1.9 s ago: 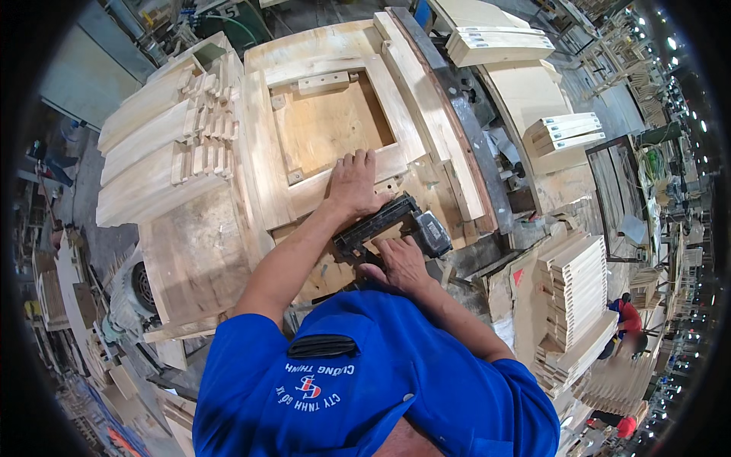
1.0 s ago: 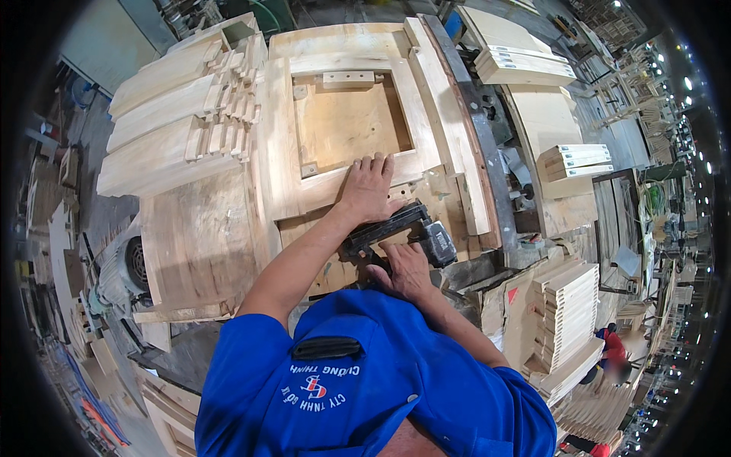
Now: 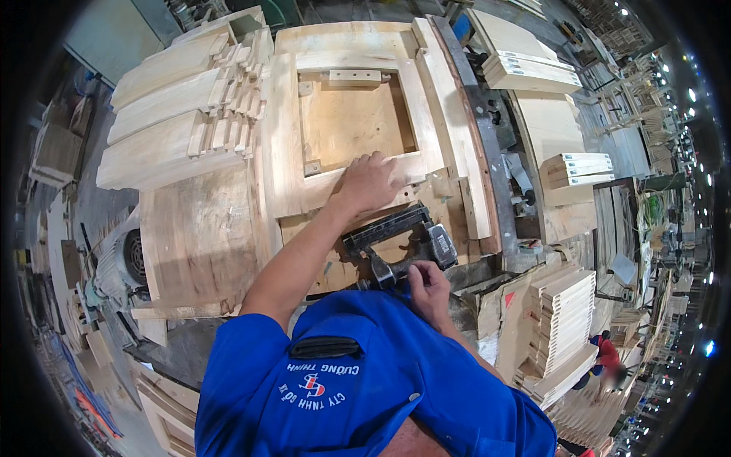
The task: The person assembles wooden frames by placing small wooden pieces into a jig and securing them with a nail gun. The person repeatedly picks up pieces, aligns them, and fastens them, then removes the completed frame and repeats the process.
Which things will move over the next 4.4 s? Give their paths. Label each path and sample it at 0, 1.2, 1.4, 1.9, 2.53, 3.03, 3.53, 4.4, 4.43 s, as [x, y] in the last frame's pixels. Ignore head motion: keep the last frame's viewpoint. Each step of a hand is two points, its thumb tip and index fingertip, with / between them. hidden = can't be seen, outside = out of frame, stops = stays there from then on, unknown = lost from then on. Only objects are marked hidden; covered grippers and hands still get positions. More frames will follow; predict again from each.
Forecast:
black pneumatic nail gun: [404, 244] [482, 167] [465, 176] [462, 171] [427, 58] [412, 49] [317, 47] [354, 124] [355, 133]
left hand: [404, 182]/[389, 165] [469, 193]/[459, 192] [452, 206]/[439, 211] [453, 202]/[444, 209] [427, 90]/[430, 97] [413, 83]/[417, 88] [330, 78]/[336, 84] [367, 157]/[368, 167] [368, 165]/[369, 175]
right hand: [408, 269]/[412, 267] [496, 147]/[472, 166] [479, 157]/[453, 177] [473, 152]/[450, 174] [436, 39]/[427, 61] [417, 30]/[408, 54] [317, 26]/[316, 54] [360, 100]/[359, 128] [359, 109]/[359, 137]

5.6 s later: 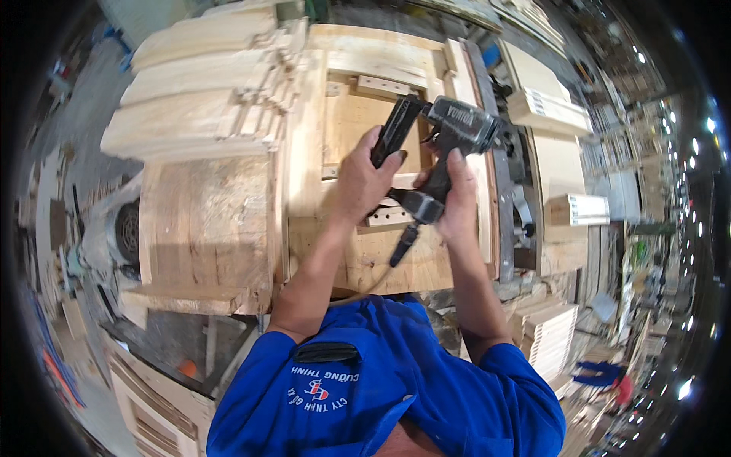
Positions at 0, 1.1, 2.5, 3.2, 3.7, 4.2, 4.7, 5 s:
black pneumatic nail gun: [440, 146] [350, 271] [357, 266] [343, 294] [334, 306] [333, 267] [328, 261] [333, 273]
red-handled pliers: hidden hidden [519, 323] [427, 266] [417, 296] [396, 253] [410, 252] [410, 252]
left hand: [399, 156]/[387, 137] [326, 267]/[320, 239] [344, 280]/[337, 259] [356, 316]/[334, 294] [348, 324]/[321, 311] [353, 289]/[332, 276] [357, 273]/[335, 261] [359, 285]/[338, 272]
right hand: [452, 153]/[429, 150] [437, 297]/[431, 288] [522, 322]/[521, 313] [438, 265]/[434, 254] [431, 269]/[430, 261] [410, 260]/[417, 242] [414, 204]/[415, 177] [388, 201]/[386, 173]

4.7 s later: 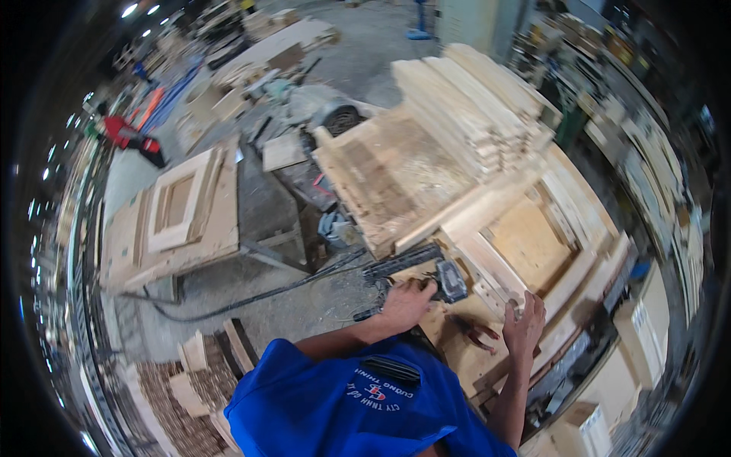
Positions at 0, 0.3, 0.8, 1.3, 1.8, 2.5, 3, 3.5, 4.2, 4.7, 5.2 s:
black pneumatic nail gun: [427, 278] [432, 287] [355, 286] [418, 150] [383, 147] [379, 155] [378, 151] [383, 166] [388, 181] [415, 179] [423, 191]
assembled wooden frame: [530, 242] [530, 242] [530, 242] [530, 242] [530, 242] [530, 242] [530, 242] [530, 242] [530, 243] [553, 238] [662, 199]
left hand: [431, 306]/[431, 283] [426, 310]/[426, 288] [312, 302]/[311, 274] [356, 129]/[387, 111] [374, 153]/[400, 141] [382, 155]/[381, 156] [381, 149]/[386, 144] [378, 150]/[384, 144] [380, 140]/[380, 136] [380, 133]/[377, 133] [301, 206]/[307, 214]
right hand: [509, 307]/[528, 291] [498, 288]/[515, 271] [492, 287]/[505, 267] [460, 299]/[480, 281] [442, 334]/[459, 329] [457, 324]/[461, 330] [460, 327]/[464, 332] [501, 330]/[505, 331] [558, 291]/[570, 299] [610, 277]/[597, 273] [665, 356]/[664, 346]

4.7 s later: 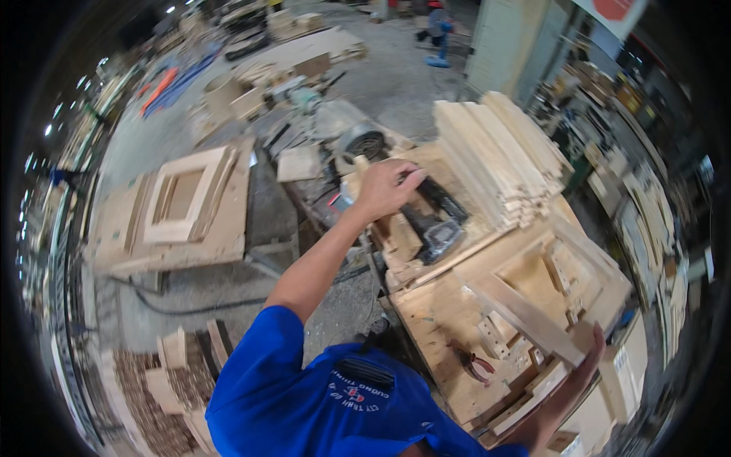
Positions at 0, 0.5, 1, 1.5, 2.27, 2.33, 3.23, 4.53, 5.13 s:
assembled wooden frame: [551, 286] [651, 262] [347, 70] [194, 174] [181, 198] stops
left hand: [420, 175]/[415, 174] [324, 231]/[328, 240] [241, 286]/[241, 281] [198, 343]/[200, 346] [224, 314]/[224, 312] [234, 309]/[234, 306] [447, 364]/[456, 358] [430, 319]/[443, 315] outside
right hand: [598, 324]/[586, 320] [642, 392]/[641, 385] [388, 189]/[377, 166] [178, 199]/[182, 197] [213, 300]/[220, 304] [241, 300]/[247, 305] [382, 425]/[375, 424] outside outside

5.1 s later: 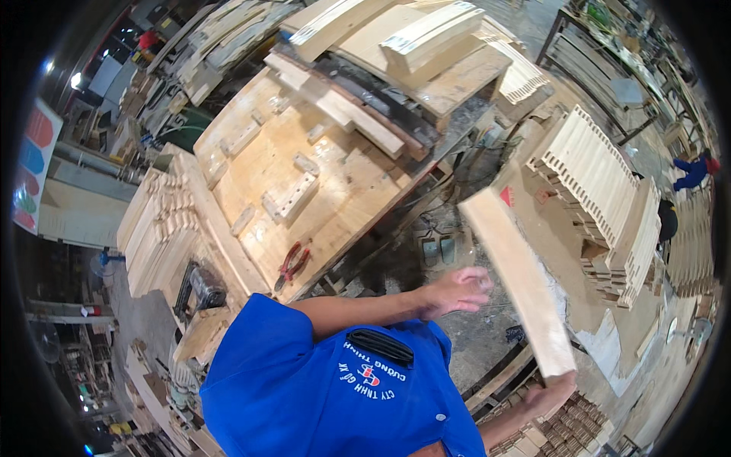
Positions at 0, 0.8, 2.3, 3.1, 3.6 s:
red-handled pliers: [291, 266] [291, 266] [291, 266] [308, 256] [296, 253]
long slotted wooden plank: [520, 283] [397, 229] [648, 227] hidden hidden
left hand: [485, 281]/[484, 275] [383, 219]/[394, 221] [360, 258]/[360, 255] [307, 262]/[298, 253] [293, 265]/[286, 251]
right hand: [573, 374]/[571, 365] [493, 260]/[484, 268] [627, 252]/[637, 256] [475, 216]/[482, 202] [320, 258]/[310, 247]

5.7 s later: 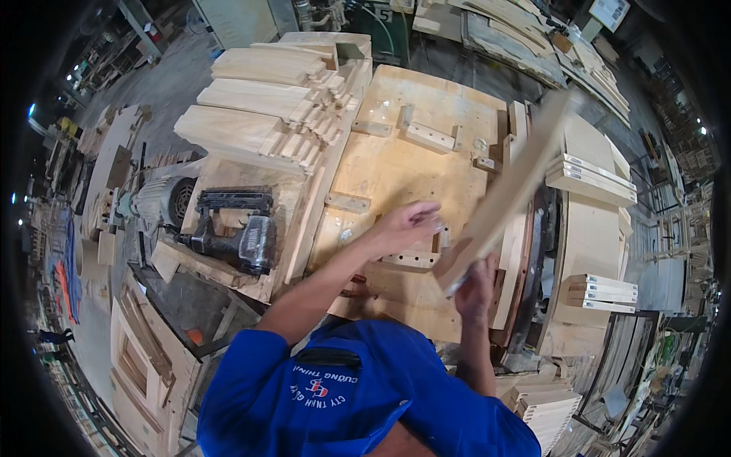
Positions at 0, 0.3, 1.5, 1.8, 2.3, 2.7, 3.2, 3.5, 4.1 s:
long slotted wooden plank: [505, 194] [376, 176] [339, 175] stops
short tenoned wooden board: hidden hidden hidden hidden hidden [221, 137] [220, 134] [314, 176] [425, 218]
left hand: [433, 227]/[430, 212] [388, 202]/[356, 179] [342, 251]/[350, 246] [465, 258]/[468, 251] [560, 271]/[570, 257] [390, 183]/[392, 177] [310, 187]/[322, 184] [349, 233]/[354, 222] [380, 261]/[387, 255]
right hand: [478, 261]/[482, 233] [397, 191]/[400, 178] [349, 222]/[353, 223] [490, 285]/[484, 280] [489, 319]/[484, 312] [415, 212]/[413, 208] [276, 163]/[284, 140] [397, 249]/[394, 222] [429, 242]/[408, 220]

